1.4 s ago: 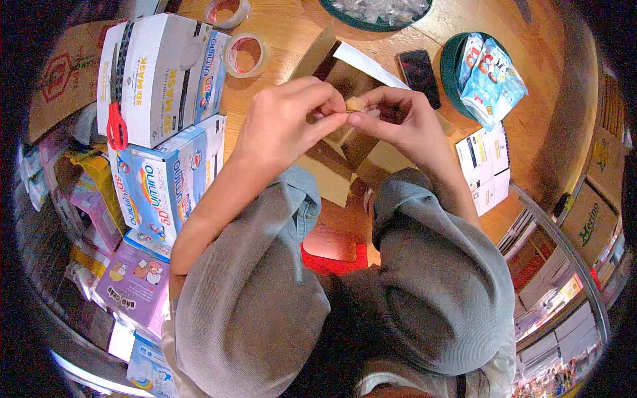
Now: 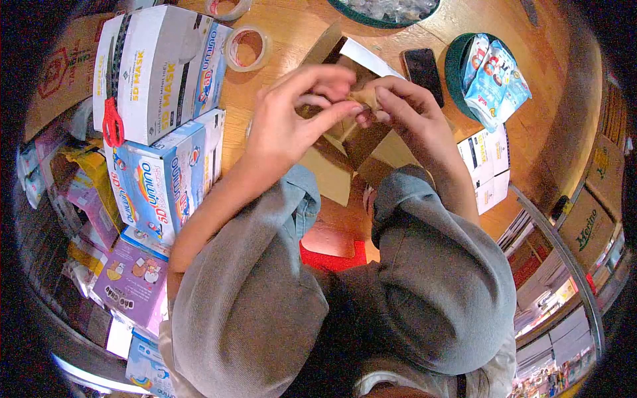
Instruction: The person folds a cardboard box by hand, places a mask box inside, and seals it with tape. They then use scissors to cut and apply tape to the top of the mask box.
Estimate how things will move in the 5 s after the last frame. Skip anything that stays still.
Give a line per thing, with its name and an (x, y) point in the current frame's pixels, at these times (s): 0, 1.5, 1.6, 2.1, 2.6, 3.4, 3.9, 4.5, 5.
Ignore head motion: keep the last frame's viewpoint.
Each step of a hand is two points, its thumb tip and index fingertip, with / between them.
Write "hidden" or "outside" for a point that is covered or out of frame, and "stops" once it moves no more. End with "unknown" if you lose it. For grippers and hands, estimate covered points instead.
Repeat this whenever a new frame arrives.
white 5D Mask cardboard box: (360, 131) (360, 131) (360, 131) (360, 131) (355, 106) (355, 100) (347, 103) stops
left hand: (353, 106)/(352, 89) (295, 77)/(321, 68) (280, 73)/(306, 62) (260, 56)/(271, 46) (320, 93)/(351, 64) (354, 137)/(372, 114) (376, 139)/(377, 125) (369, 133)/(362, 130) (368, 126)/(362, 121)
right hand: (373, 95)/(361, 97) (404, 18)/(407, 16) (406, 23)/(408, 20) (397, 20)/(398, 17) (376, 96)/(403, 56) (394, 113)/(382, 123) (387, 115)/(377, 124) (382, 116)/(374, 125) (378, 120)/(373, 118)

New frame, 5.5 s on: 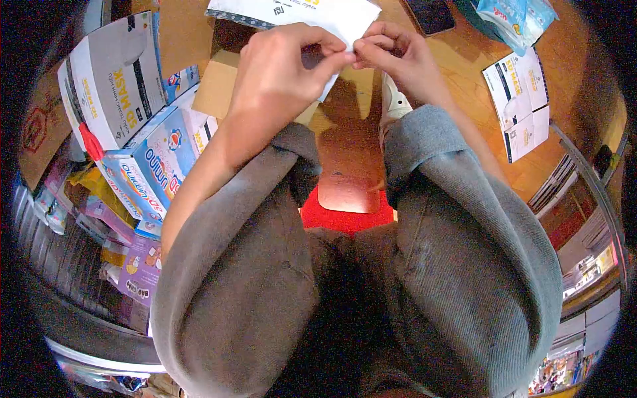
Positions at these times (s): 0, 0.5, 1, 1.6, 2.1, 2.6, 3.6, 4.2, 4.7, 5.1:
white 5D Mask cardboard box: (294, 28) (296, 42) (285, 50) (291, 58) (297, 38) (285, 37) (245, 39) (251, 41) (201, 69) (207, 78)
left hand: (342, 51)/(337, 47) (242, 11)/(245, 2) (235, 34)/(238, 31) (280, 118)/(289, 84) (277, 33)/(260, 26) (221, 39)/(220, 25) (225, 30)/(215, 27) (232, 49)/(223, 43) (235, 51)/(221, 56) (241, 57)/(225, 58)
right hand: (358, 46)/(358, 41) (408, 34)/(409, 40) (398, 33)/(395, 35) (393, 33)/(395, 36) (374, 58)/(372, 44) (361, 60)/(370, 55) (246, 19)/(257, 15) (252, 27)/(259, 21) (228, 44)/(215, 37) (231, 48)/(223, 41)

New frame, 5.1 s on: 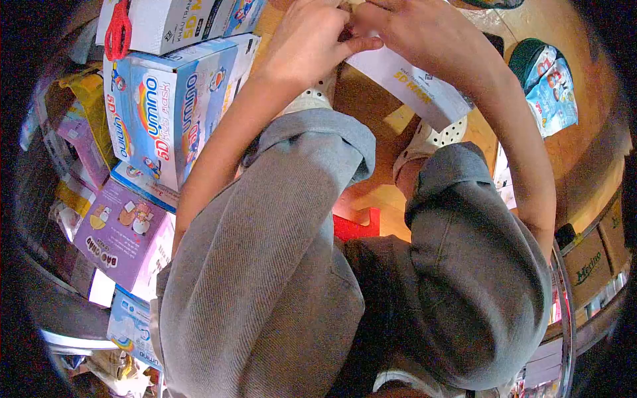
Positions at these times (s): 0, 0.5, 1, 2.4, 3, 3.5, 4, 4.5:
white 5D Mask cardboard box: (413, 58) (412, 56) (415, 56) (444, 71) stops
left hand: (374, 41)/(353, 31) (369, 40)/(347, 27) (372, 40)/(347, 29) (380, 67)/(368, 56) (389, 67)/(379, 51) (397, 70)/(376, 60) (398, 71)/(378, 57) (407, 62)/(395, 54)
right hand: (386, 32)/(381, 19) (379, 38)/(365, 25) (394, 34)/(376, 24) (394, 58)/(412, 51) (394, 68)/(407, 59) (408, 71)/(417, 68) (412, 76)/(420, 70) (417, 78)/(424, 73)

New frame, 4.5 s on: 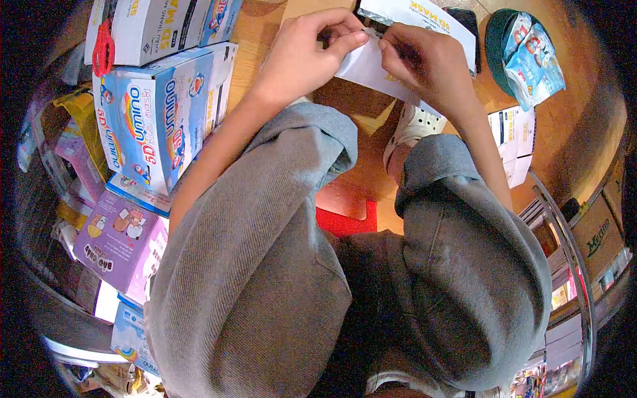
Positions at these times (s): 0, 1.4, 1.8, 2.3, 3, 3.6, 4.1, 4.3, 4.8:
white 5D Mask cardboard box: (404, 46) (402, 46) (399, 45) (395, 44) (383, 48) stops
strip of clear tape with paper residue: (374, 35) (378, 36) (380, 37) (392, 41) (436, 73) (450, 89) (458, 100) (460, 103) (462, 110)
left hand: (366, 39)/(356, 35) (365, 38)/(351, 35) (360, 38)/(349, 35) (347, 31)/(336, 31) (319, 34)/(311, 37) stops
right hand: (378, 52)/(387, 48) (381, 48)/(393, 50) (390, 50)/(399, 51) (412, 52)/(418, 53) (471, 86)/(469, 99) (486, 113)/(484, 126) (491, 124)/(489, 137) (494, 126)/(491, 144) (492, 134)/(491, 149)

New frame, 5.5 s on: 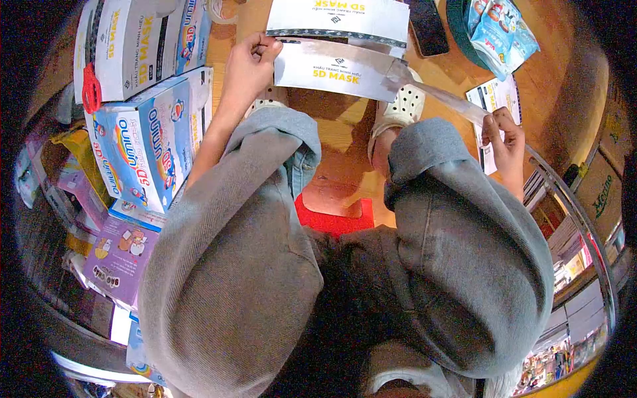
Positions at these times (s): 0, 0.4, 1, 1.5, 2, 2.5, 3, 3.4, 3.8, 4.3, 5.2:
white 5D Mask cardboard box: (336, 44) (321, 36) (340, 26) stops
strip of clear tape with paper residue: (444, 98) (510, 126) (462, 78) (429, 54) outside outside (410, 2) (395, 13) (382, 12) outside outside
left hand: (279, 45)/(273, 47) (261, 51)/(256, 53) (284, 23)/(281, 10) (425, 66)/(421, 41) outside (370, 0)/outside outside (388, 19)/(376, 2) (375, 10)/(360, 11) outside outside
right hand: (484, 118)/(484, 132) (540, 141)/(530, 150) (497, 97)/(466, 76) (433, 57)/(452, 34) (498, 29)/(478, 9) (402, 8)/outside (427, 5)/(418, 3) (393, 19)/(395, 9) (396, 23)/(400, 5) (406, 5)/(401, 2) outside

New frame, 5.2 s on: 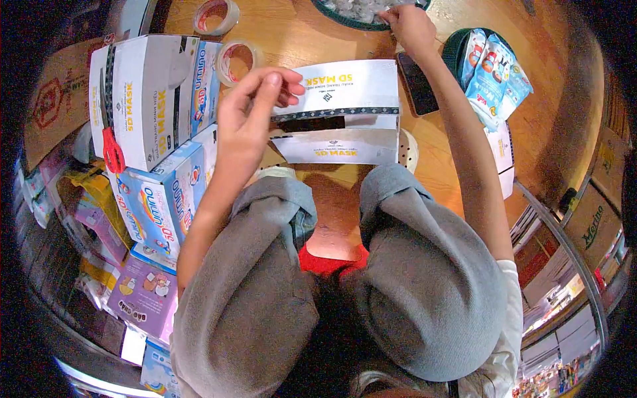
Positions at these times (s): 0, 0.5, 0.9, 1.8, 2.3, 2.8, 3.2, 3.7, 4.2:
white 5D Mask cardboard box: (335, 114) (335, 114) (334, 117) (334, 116) (334, 121) (335, 125) (333, 128) stops
left hand: (275, 74)/(297, 78) (239, 88)/(253, 84) (313, 126)/(310, 103) (389, 110)/(372, 106) (382, 124)/(362, 118) (362, 133)/(348, 126) (358, 138)/(346, 135) stops
right hand: (386, 14)/(395, 20) (395, 24)/(395, 18) (421, 98)/(415, 85) (400, 115)/(393, 110) (387, 131)/(381, 122) (373, 143)/(368, 134) (370, 144)/(365, 138) (354, 153)/(362, 144) (360, 151)/(362, 141)

